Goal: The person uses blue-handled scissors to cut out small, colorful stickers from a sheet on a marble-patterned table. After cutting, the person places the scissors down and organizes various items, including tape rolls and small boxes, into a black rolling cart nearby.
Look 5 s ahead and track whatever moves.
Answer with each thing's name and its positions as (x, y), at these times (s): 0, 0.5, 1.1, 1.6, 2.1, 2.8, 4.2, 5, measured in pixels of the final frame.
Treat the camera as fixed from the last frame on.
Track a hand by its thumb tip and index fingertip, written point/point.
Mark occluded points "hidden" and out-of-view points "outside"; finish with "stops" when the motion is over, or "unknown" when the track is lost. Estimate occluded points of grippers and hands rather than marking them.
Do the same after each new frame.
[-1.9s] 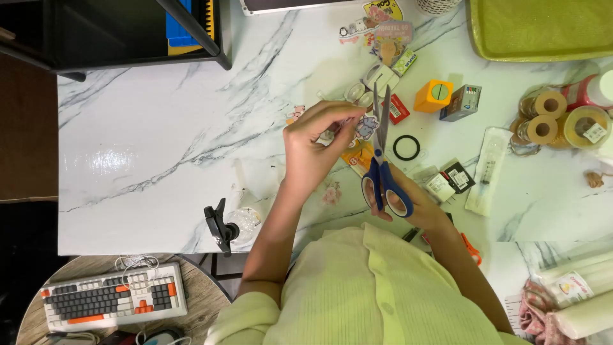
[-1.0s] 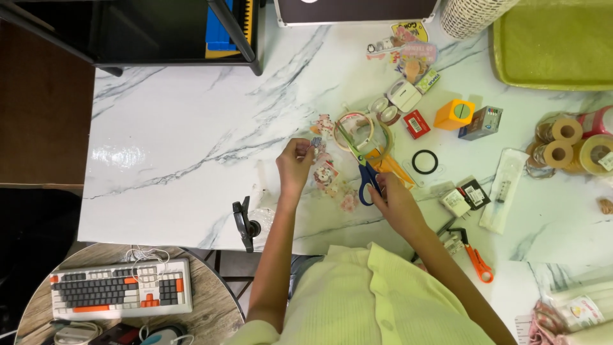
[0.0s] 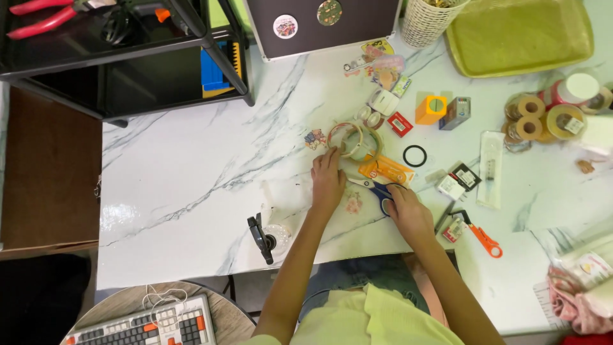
blue-handled scissors: (375, 189) (412, 195) (426, 199) (428, 195) stops
small blue cartoon sticker: (310, 138) (310, 138) (310, 138) (310, 138) (310, 138) (309, 142) (359, 71) hidden
thin white tape roll: (345, 139) (353, 159) (388, 184) (384, 181) (389, 182) stops
wide tan tape roll: (362, 144) (368, 154) (403, 177) (403, 175) stops
flat orange packet: (386, 170) (402, 176) (427, 178) (425, 173) (419, 173) stops
left hand: (341, 173)/(338, 149) (357, 178)/(357, 164) (395, 206)/(395, 193) (394, 204)/(390, 195) (361, 202)/(361, 193) (305, 150)/(300, 150) (361, 77)/(358, 66) (367, 131)/(368, 121)
right hand: (387, 202)/(389, 187) (424, 210)/(429, 199) (435, 208)/(437, 196) (434, 206)/(439, 192) (362, 192)/(359, 186) (319, 151)/(311, 133) (377, 107)/(378, 103) (372, 142)/(370, 123)

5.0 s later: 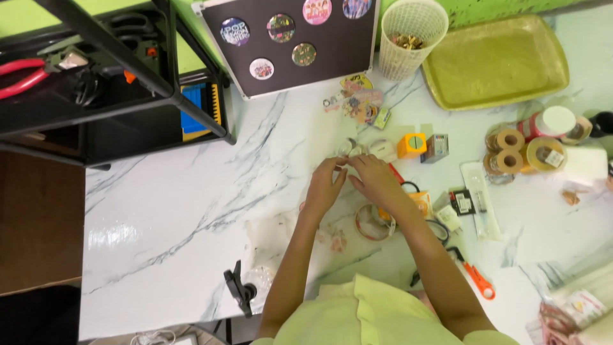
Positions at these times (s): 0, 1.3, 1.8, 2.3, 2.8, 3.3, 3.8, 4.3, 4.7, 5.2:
blue-handled scissors: (433, 230) (433, 230) (433, 230) (406, 241) (385, 261) (348, 244) (345, 226) (354, 223) (354, 222) (349, 216)
thin white tape roll: (374, 221) (405, 231) (441, 181) stops
round cartoon character sticker: (307, 225) (307, 225) (307, 225) (307, 225) (307, 225) (307, 225) (315, 222) (327, 220) stops
left hand: (345, 171)/(345, 160) (355, 224)/(353, 230) (371, 239)/(364, 220) (395, 268)/(395, 257) (378, 263)/(378, 249) (327, 243)/(326, 230) (323, 240)/(312, 218) (322, 235)/(317, 214) (328, 232)/(320, 214) (337, 236)/(318, 204)
right hand: (351, 180)/(348, 161) (422, 234)/(426, 224) (438, 235)/(453, 219) (412, 248)/(416, 234) (394, 271)/(391, 274) (350, 261)/(351, 255) (343, 245)/(346, 236) (348, 241)/(351, 234) (347, 242)/(349, 235) (348, 236)/(348, 227)

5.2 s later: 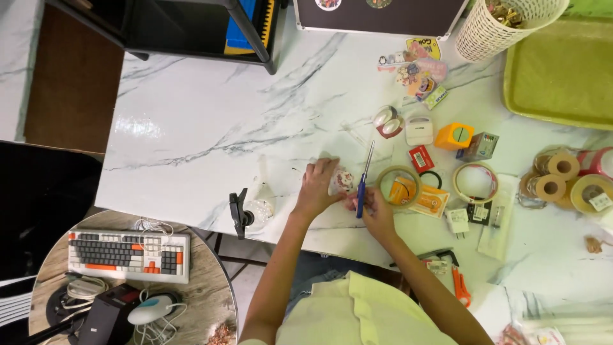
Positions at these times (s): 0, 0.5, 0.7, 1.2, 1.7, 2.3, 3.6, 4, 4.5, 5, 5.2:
blue-handled scissors: (363, 183) (361, 182) (361, 180) (360, 181) (359, 181) (360, 182) (358, 181) (336, 184) (327, 176) stops
orange square sticker: hidden hidden hidden (342, 172) (335, 167) (330, 159) (319, 148) (302, 137) (303, 143) stops
round cartoon character sticker: (344, 179) (346, 177) (350, 175) (354, 172) (356, 162) stops
left hand: (343, 198)/(337, 160) (343, 193)/(336, 166) (345, 190)/(335, 164) (334, 174)/(333, 162) (327, 162)/(324, 156) (333, 160)/(324, 162) (310, 148)/(310, 143) (300, 145)/(296, 132) (301, 151)/(296, 136) (304, 154)/(298, 138) (305, 155)/(296, 140)
right hand: (354, 201)/(358, 193) (353, 201)/(357, 192) (352, 200)/(357, 191) (351, 200)/(356, 190) (350, 201)/(354, 191) (351, 202)/(355, 193) (352, 202)/(356, 195) (332, 210)/(333, 204) (324, 201)/(318, 197) (325, 200)/(314, 184) (325, 200)/(314, 186)

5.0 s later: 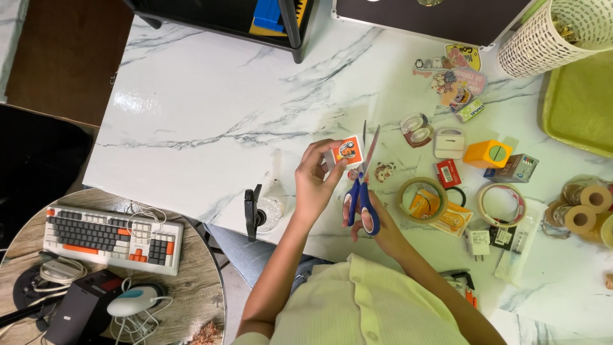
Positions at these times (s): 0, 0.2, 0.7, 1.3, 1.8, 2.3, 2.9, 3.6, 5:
right hand: (363, 212)/(348, 193) (364, 212)/(348, 194) (369, 209)/(350, 180) (368, 212)/(351, 199) (366, 218)/(351, 208) (368, 221)/(347, 204) (366, 219)/(349, 207) (366, 215)/(354, 206) (371, 210)/(359, 205)

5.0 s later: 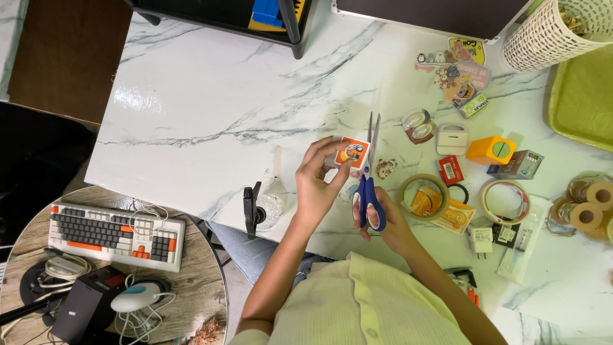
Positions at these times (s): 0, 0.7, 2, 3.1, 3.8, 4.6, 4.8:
blue-handled scissors: (367, 175) (361, 181) (365, 177) (361, 182) (357, 183) (360, 179) (364, 179)
orange square sticker: (351, 153) (347, 147) (347, 156) (342, 149) (340, 148) (345, 154) (349, 160)
left hand: (348, 162)/(346, 143) (339, 151)/(340, 144) (348, 159)/(333, 141) (343, 152)/(331, 134) (340, 149)/(331, 134) (346, 154)/(338, 137) (350, 161)/(345, 144)

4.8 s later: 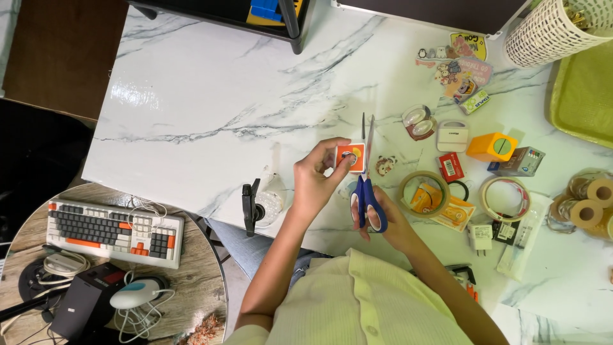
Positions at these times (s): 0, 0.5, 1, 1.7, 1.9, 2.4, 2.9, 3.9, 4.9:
orange square sticker: (350, 157) (350, 159) (350, 156) (342, 148) (339, 143) (338, 141) (344, 146) (347, 155) (348, 156)
left hand: (351, 158)/(346, 142) (351, 160)/(345, 140) (347, 154)/(347, 146) (348, 147)/(344, 137) (345, 144)/(340, 135) (348, 144)/(343, 130) (352, 152)/(351, 136) (352, 161)/(356, 144) (353, 162)/(357, 144)
right hand: (372, 210)/(358, 200) (372, 209)/(358, 199) (373, 210)/(359, 202) (370, 212)/(358, 205) (369, 212)/(357, 203) (365, 215)/(357, 213) (367, 214)/(352, 196) (370, 209)/(360, 201) (374, 209)/(360, 199)

